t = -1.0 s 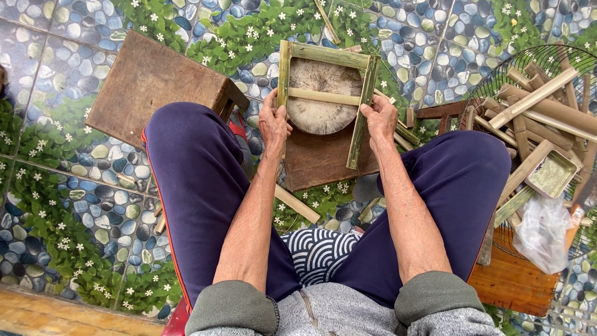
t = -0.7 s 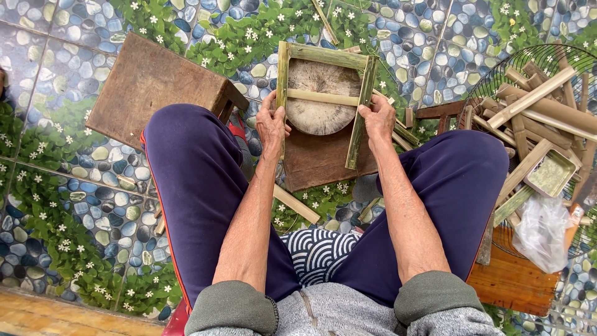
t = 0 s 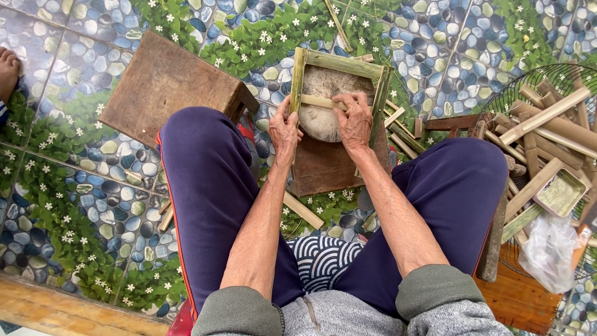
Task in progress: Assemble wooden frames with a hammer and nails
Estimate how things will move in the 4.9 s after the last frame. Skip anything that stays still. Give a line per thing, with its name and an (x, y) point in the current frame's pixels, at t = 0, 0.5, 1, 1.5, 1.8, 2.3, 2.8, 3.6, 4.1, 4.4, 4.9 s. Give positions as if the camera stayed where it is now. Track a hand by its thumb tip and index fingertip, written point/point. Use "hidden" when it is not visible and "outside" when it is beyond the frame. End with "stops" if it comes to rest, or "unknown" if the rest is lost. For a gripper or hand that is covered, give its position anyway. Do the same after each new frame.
claw hammer with wooden handle: (496, 222) (496, 222) (496, 222) (496, 222) (496, 222) (496, 222) (496, 222) (496, 222) (506, 248) outside (319, 213)
right hand: (334, 108)/(333, 100) (334, 107)/(334, 100) (337, 116)/(339, 102) (337, 112)/(337, 99) (338, 109)/(338, 101) (383, 100)/(396, 86) (380, 112)/(386, 109) (539, 153)/(547, 159) (509, 193)/(509, 201) (580, 186)/(582, 183) (347, 155)/(365, 143)

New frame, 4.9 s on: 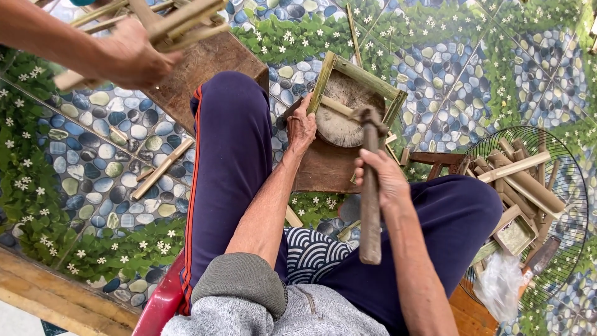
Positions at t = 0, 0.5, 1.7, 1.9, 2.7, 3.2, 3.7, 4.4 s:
claw hammer with wooden handle: (370, 179) (351, 176) (346, 155) (348, 159) (343, 142) (352, 163) (358, 166) (347, 142)
left hand: (308, 114)/(311, 93) (313, 115)/(314, 92) (312, 111)/(312, 89) (312, 109)/(312, 86) (314, 110)/(315, 86) (316, 109)/(317, 87) stops
right hand: (361, 154)/(375, 149) (339, 162)/(341, 153) (343, 131)/(340, 131) (344, 135)/(340, 135) (336, 124)/(342, 115) (347, 140)/(349, 137) (347, 147)/(357, 134) (338, 124)/(348, 113)

